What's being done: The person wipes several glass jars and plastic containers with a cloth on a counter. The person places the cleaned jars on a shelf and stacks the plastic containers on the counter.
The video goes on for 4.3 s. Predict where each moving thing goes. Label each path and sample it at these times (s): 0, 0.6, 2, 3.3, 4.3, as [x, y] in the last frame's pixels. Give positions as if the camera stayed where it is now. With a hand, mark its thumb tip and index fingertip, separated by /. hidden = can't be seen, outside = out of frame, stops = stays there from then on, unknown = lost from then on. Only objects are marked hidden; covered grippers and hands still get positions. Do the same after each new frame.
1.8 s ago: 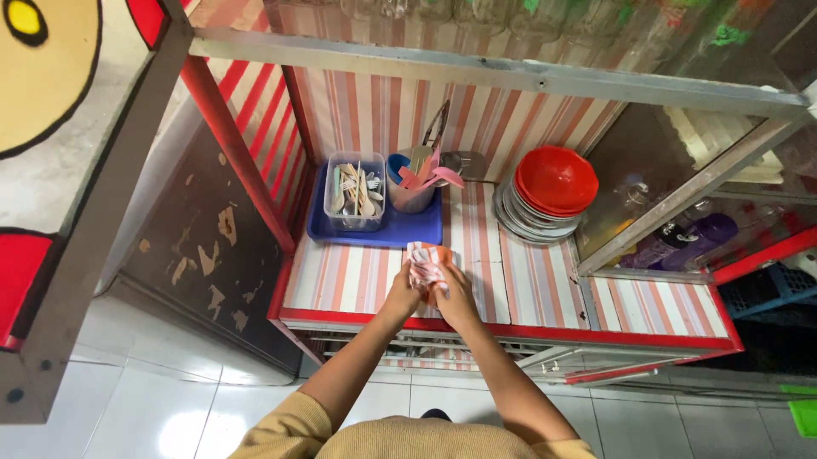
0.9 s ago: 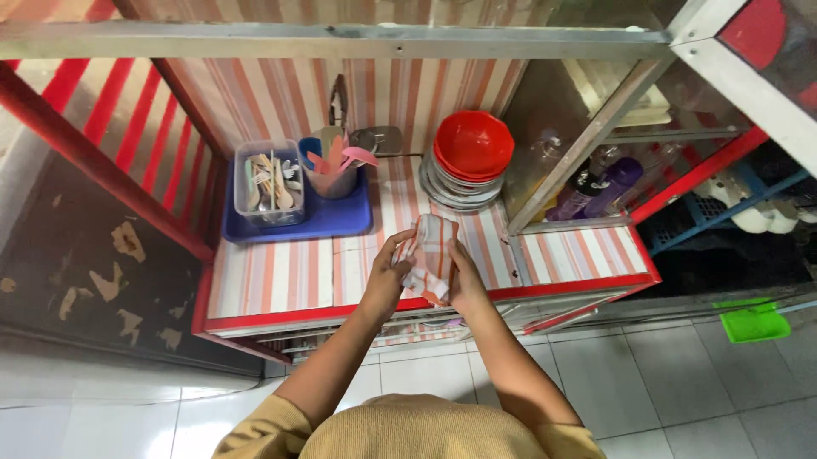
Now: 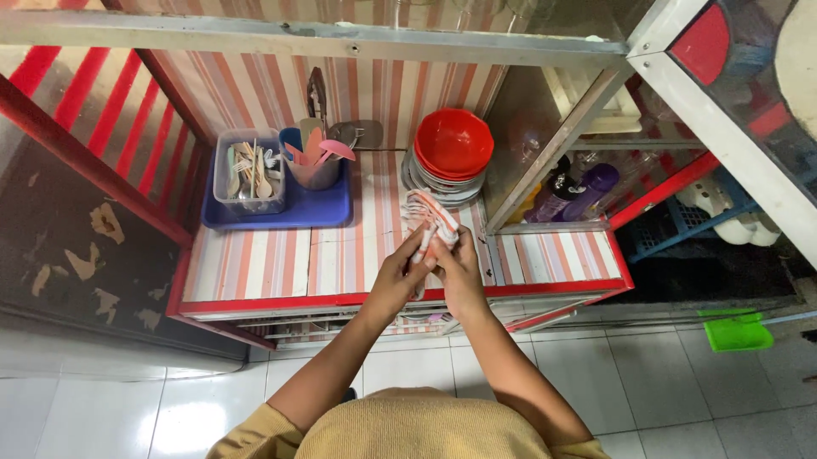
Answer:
orange and white striped cloth: [430, 227] [415, 257] [426, 256] outside [316, 152]
left hand: [435, 264]/[425, 227] [369, 229]/[396, 232] [401, 223]/[382, 215] outside outside
right hand: [433, 240]/[442, 222] [439, 249]/[443, 243] [437, 233]/[414, 245] outside [320, 172]/[310, 104]

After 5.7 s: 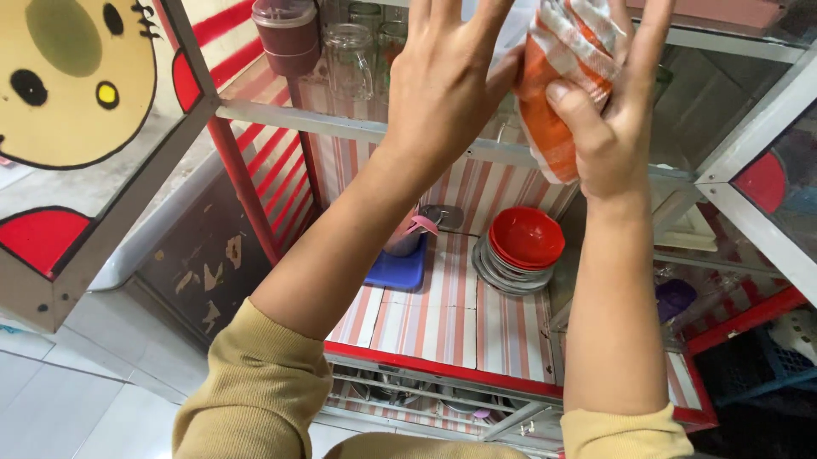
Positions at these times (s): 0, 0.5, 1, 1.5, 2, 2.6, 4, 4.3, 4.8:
orange and white striped cloth: [568, 83] [540, 236] [458, 315] [445, 315] [440, 313] [437, 292] [417, 296] stops
clear plastic container: [511, 32] [520, 165] [445, 281] [423, 290] [419, 289] [409, 273] [379, 262] [385, 264] [394, 270]
left hand: [520, 52]/outside [485, 225]/[489, 172] [428, 322]/[428, 283] [412, 322]/[409, 292] [405, 291]/[386, 271] [404, 280]/[391, 264] [374, 270]/[375, 246] [381, 272]/[382, 247] [385, 273]/[384, 246]
right hand: [562, 98]/outside [525, 268]/[590, 169] [447, 336]/[463, 282] [441, 335]/[443, 290] [434, 336]/[436, 292] [433, 297]/[442, 268] [386, 289]/[388, 272] [395, 291]/[393, 276] [421, 290]/[417, 277]

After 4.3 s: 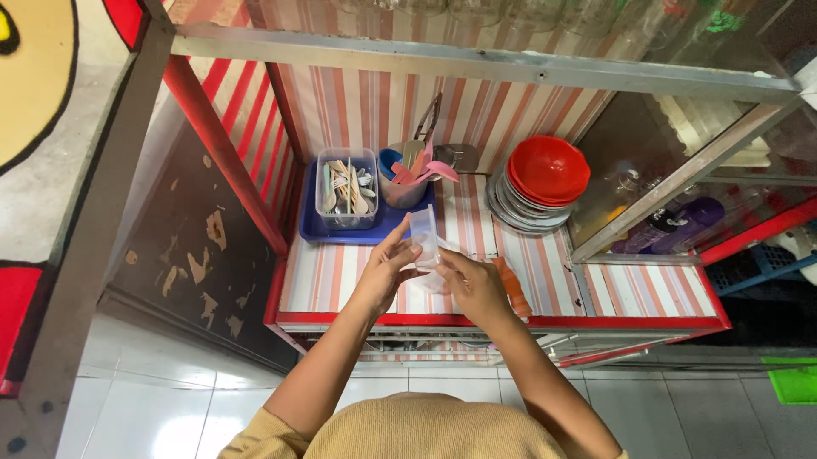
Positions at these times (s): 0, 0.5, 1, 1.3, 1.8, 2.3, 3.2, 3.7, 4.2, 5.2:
orange and white striped cloth: [509, 284] [509, 284] [509, 284] [509, 284] [509, 284] [509, 284] [502, 271] [474, 259] [485, 253] [491, 268]
clear plastic container: [423, 238] [432, 243] [433, 247] [422, 260] [412, 268] [418, 266] [433, 270] [441, 258] [448, 249] [454, 237]
clear plastic lid: [443, 261] [449, 266] [453, 262] [463, 261] [456, 301] stops
left hand: [419, 248]/[410, 216] [423, 248]/[412, 214] [423, 252]/[412, 221] [406, 254]/[414, 232] [387, 257]/[406, 250] [389, 258]/[409, 252] [415, 261]/[433, 245] [428, 253]/[439, 224] [438, 252]/[447, 220] [445, 236]/[449, 213]
right hand: [441, 269]/[436, 251] [468, 262]/[460, 247] [470, 258]/[464, 249] [491, 256]/[488, 244] [469, 301]/[466, 294] [464, 281]/[468, 272] [488, 271]/[484, 264] [446, 284]/[439, 269] [470, 277]/[464, 242] [464, 268]/[464, 241]

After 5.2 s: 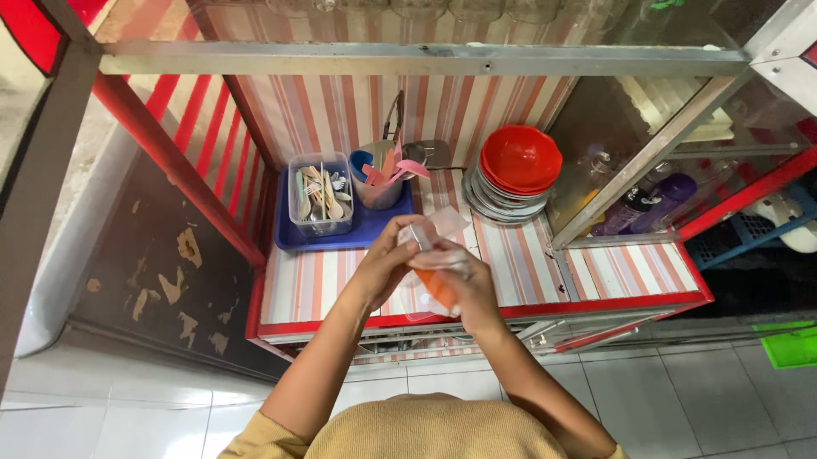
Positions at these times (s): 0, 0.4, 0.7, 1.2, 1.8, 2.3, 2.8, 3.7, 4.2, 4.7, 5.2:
orange and white striped cloth: [439, 274] [455, 269] [402, 257] [424, 256] [456, 244] [428, 255] [387, 269] [462, 260] [469, 264] [484, 269] [470, 265]
clear plastic container: [424, 240] [403, 224] [402, 256] [410, 266] [426, 250] [415, 261] [392, 272] [356, 286] [354, 284] stops
clear plastic container: [400, 254] [400, 254] [400, 254] [400, 254] [400, 254] [400, 254] [400, 254] [400, 254] [400, 254] [419, 251] [428, 262]
left hand: [414, 240]/[419, 216] [398, 249]/[384, 211] [419, 273]/[409, 225] [392, 285]/[398, 207] [415, 289]/[444, 245] [408, 258]/[359, 224] [365, 241]/[383, 226] [335, 260]/[341, 265] [400, 267]/[379, 228] [413, 260]/[389, 231] [427, 265]/[421, 251]
right hand: [438, 270]/[436, 243] [472, 255]/[469, 244] [421, 280]/[419, 239] [465, 264]/[437, 240] [460, 247]/[445, 253] [456, 259]/[432, 256] [400, 300]/[403, 284] [475, 258]/[472, 259] [475, 264]/[473, 265] [479, 268]/[481, 278] [436, 266]/[449, 238]

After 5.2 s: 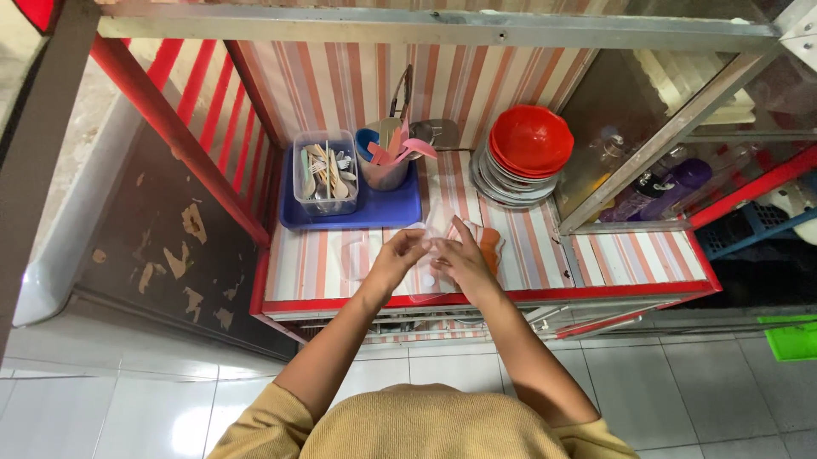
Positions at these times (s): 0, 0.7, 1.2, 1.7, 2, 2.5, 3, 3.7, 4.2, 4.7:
orange and white striped cloth: [486, 247] [486, 247] [486, 247] [486, 247] [486, 247] [486, 247] [486, 247] [486, 247] [466, 245] [456, 232]
clear plastic container: [434, 236] [426, 241] [420, 242] [420, 246] [412, 247] [411, 244] [348, 232] [331, 255] [362, 249] [394, 247]
clear plastic container: hidden hidden hidden hidden hidden [434, 242] [413, 246] stops
left hand: [432, 246]/[426, 232] [440, 264]/[421, 214] [432, 271]/[418, 221] [424, 269]/[412, 224] [424, 267]/[408, 225] [419, 267]/[405, 223] [336, 224]/[328, 209] [303, 247]/[330, 236] [334, 237]/[359, 230] [368, 233]/[386, 225]
right hand: [441, 247]/[455, 220] [440, 251]/[438, 239] [437, 251]/[431, 241] [455, 243]/[443, 230] [441, 248]/[434, 225] [436, 263]/[429, 234] [449, 246]/[456, 223] [382, 253]/[389, 231] [448, 264]/[466, 233] [478, 241]/[482, 211]

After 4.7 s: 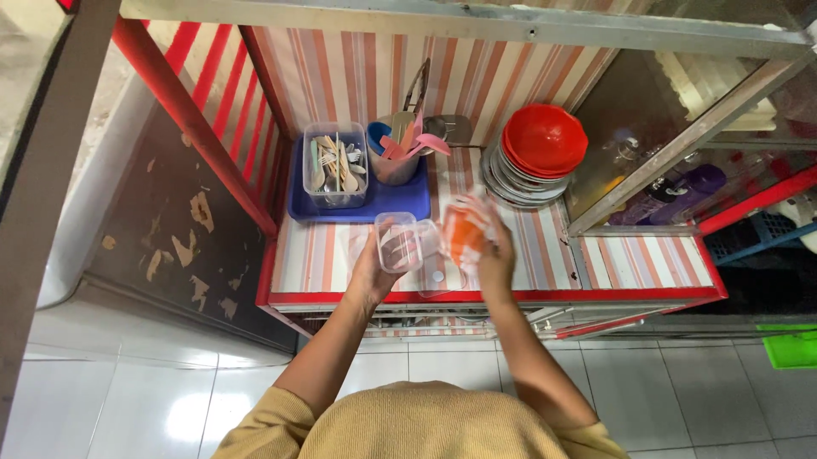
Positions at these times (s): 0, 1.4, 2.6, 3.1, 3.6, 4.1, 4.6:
orange and white striped cloth: [467, 233] [446, 223] [459, 230] [544, 239] [533, 245] [521, 256] [521, 256]
clear plastic container: [398, 242] [413, 244] [427, 226] [482, 248] [475, 245] stops
clear plastic lid: [438, 277] [438, 277] [438, 277] [438, 277] [438, 277] [454, 271] [453, 273]
left hand: [372, 227]/[390, 219] [411, 229]/[414, 212] [443, 252]/[451, 245] [472, 259]/[475, 262] [457, 274]/[462, 262] [426, 297]/[434, 291] [430, 289]/[434, 279]
right hand: [484, 239]/[489, 208] [440, 221]/[451, 211] [473, 230]/[474, 235] [546, 242]/[552, 246] [519, 251]/[525, 234] [462, 264]/[472, 258] [465, 260]/[466, 255]

